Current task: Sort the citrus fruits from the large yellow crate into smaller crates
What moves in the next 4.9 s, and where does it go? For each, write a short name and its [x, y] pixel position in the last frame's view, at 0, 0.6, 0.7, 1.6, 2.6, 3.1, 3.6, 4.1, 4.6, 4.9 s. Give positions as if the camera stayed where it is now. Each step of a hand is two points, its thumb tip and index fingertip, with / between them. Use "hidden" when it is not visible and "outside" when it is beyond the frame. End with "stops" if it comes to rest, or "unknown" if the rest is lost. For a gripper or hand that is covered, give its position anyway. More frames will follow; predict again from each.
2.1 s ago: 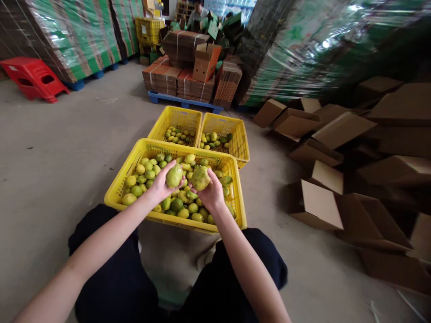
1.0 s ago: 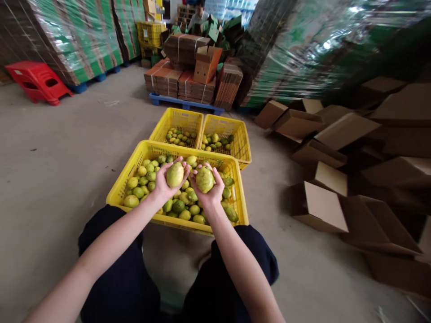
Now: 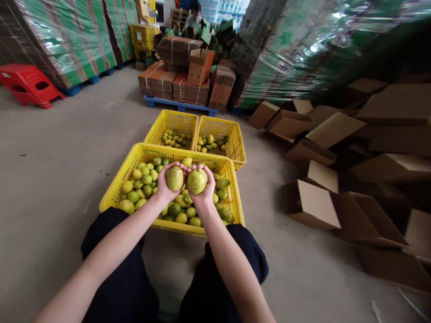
green-yellow lemon: [175, 179] [177, 175] [177, 176] [184, 170] [196, 176] [187, 174] [177, 180] [175, 179] [171, 170] [170, 168]
blemished green-yellow lemon: [197, 181] [197, 178] [196, 177] [201, 171] [212, 175] [204, 177] [196, 182] [193, 180] [199, 173] [198, 173]
left hand: [176, 164]/[175, 164] [175, 165]/[180, 156] [176, 165]/[180, 156] [183, 166]/[187, 159] [200, 182]/[192, 161] [190, 189]/[191, 167] [175, 185]/[177, 168] [174, 171]/[178, 166] [171, 160]/[174, 163] [163, 155]/[178, 161]
right hand: [203, 166]/[201, 169] [203, 167]/[202, 165] [206, 167]/[202, 165] [204, 166]/[205, 166] [217, 169]/[213, 167] [196, 190]/[206, 170] [196, 190]/[200, 176] [189, 181]/[193, 174] [206, 160]/[198, 165] [213, 159]/[195, 165]

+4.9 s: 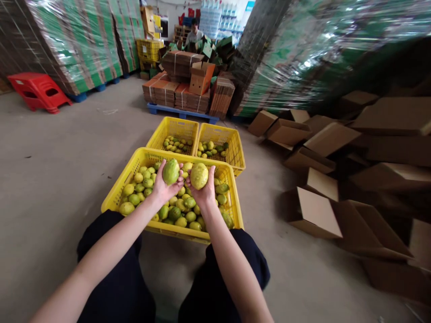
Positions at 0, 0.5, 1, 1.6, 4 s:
green-yellow lemon: [171, 171] [177, 166] [179, 172] [175, 173] [149, 183]
blemished green-yellow lemon: [199, 176] [201, 168] [196, 174] [192, 178] [233, 182]
left hand: [165, 159]/[179, 165] [180, 170]/[174, 161] [184, 180]/[178, 167] [177, 176]/[173, 166] [160, 182]/[158, 185]
right hand: [212, 163]/[196, 169] [197, 175]/[209, 164] [191, 179]/[201, 171] [189, 181]/[198, 167] [243, 178]/[237, 173]

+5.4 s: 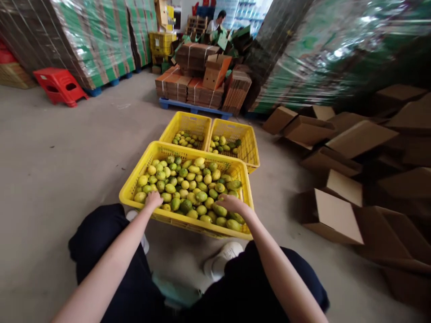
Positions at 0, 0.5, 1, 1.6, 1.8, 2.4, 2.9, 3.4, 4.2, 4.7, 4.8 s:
large pale yellow lemon: hidden hidden hidden hidden hidden hidden hidden hidden [225, 177] [230, 191] [229, 191]
right hand: [217, 204]/[217, 202] [218, 202]/[219, 193] [223, 201]/[220, 193] [224, 203]/[221, 197] [221, 204]/[218, 198] [222, 203]/[220, 197] [218, 200]/[217, 194] [223, 198]/[219, 195] [223, 183]/[225, 176] [233, 198]/[231, 189] [233, 197]/[232, 189]

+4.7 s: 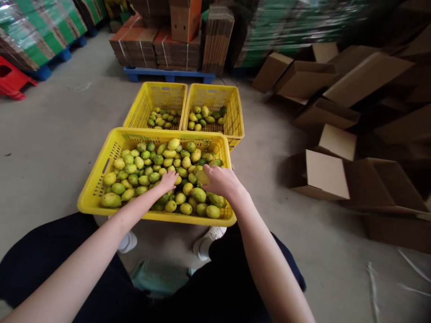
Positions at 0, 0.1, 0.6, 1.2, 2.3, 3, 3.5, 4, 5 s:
bright yellow lemon: hidden hidden [165, 156] [138, 161] [151, 166] [145, 157] [145, 164] [149, 163] [153, 152]
large pale yellow lemon: [203, 177] [202, 177] [195, 171] [170, 174] [177, 168] [163, 164] [164, 169] [168, 165] [178, 156]
left hand: [174, 187]/[177, 178] [175, 187]/[178, 178] [168, 166]/[164, 153] [149, 176]/[138, 152] [146, 158]/[155, 165] [135, 156]/[143, 145] [150, 154]/[146, 157] [143, 147]/[150, 148] [143, 138]/[149, 136]
right hand: [205, 185]/[205, 174] [205, 184]/[205, 173] [185, 178]/[195, 163] [159, 185]/[169, 162] [176, 153]/[170, 162] [168, 162]/[170, 153] [163, 157]/[167, 160] [175, 151]/[170, 155] [189, 144]/[183, 138]

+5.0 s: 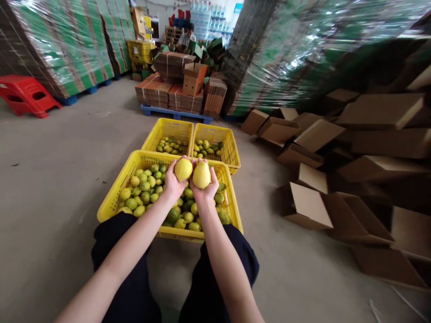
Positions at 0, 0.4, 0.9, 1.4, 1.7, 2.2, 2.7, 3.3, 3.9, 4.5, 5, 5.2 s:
bright yellow lemon: [183, 170] [186, 171] [185, 174] [178, 173] [182, 178] [178, 176] [181, 178] [184, 174] [183, 174] [176, 180] [175, 180] [177, 185]
large pale yellow lemon: [201, 174] [203, 175] [203, 178] [196, 177] [199, 179] [196, 177] [200, 184] [205, 176] [201, 178] [198, 183] [195, 182] [187, 181]
left hand: [176, 159]/[183, 158] [180, 163]/[187, 158] [181, 163]/[185, 163] [170, 160]/[180, 165] [185, 174]/[184, 172] [180, 182]/[180, 169] [183, 174]/[182, 174] [192, 187]/[180, 165] [175, 167]/[180, 165] [174, 167]/[183, 168] [174, 166]/[179, 167] [174, 172]/[182, 170]
right hand: [211, 166]/[206, 162] [212, 167]/[208, 162] [211, 169]/[206, 165] [202, 164]/[195, 167] [202, 170]/[195, 174] [190, 185]/[205, 164] [202, 175]/[196, 177] [201, 178]/[208, 170] [209, 169]/[202, 169] [202, 168]/[194, 171] [199, 170]/[197, 173] [191, 175]/[186, 171]

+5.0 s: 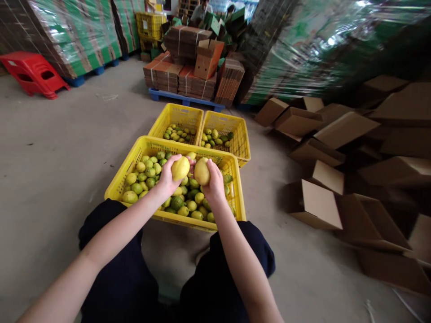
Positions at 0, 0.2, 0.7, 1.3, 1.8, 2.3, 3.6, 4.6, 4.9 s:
bright yellow lemon: [181, 169] [183, 173] [185, 177] [207, 168] [206, 169] [205, 168] [209, 171] [209, 175] [210, 175]
large pale yellow lemon: [202, 172] [193, 170] [188, 166] [185, 164] [187, 165] [186, 165] [184, 164] [179, 167] [182, 167]
left hand: [181, 154]/[185, 156] [181, 160]/[188, 159] [182, 160]/[192, 164] [196, 176]/[192, 158] [196, 177]/[194, 159] [196, 177]/[193, 160] [183, 156]/[190, 155] [179, 152]/[188, 153] [179, 155]/[190, 153]
right hand: [207, 159]/[204, 162] [198, 164]/[193, 160] [175, 180]/[183, 170] [203, 171]/[208, 157] [197, 173]/[205, 157] [197, 173]/[204, 157] [215, 158]/[206, 160] [214, 159]/[204, 161] [213, 160]/[210, 164]

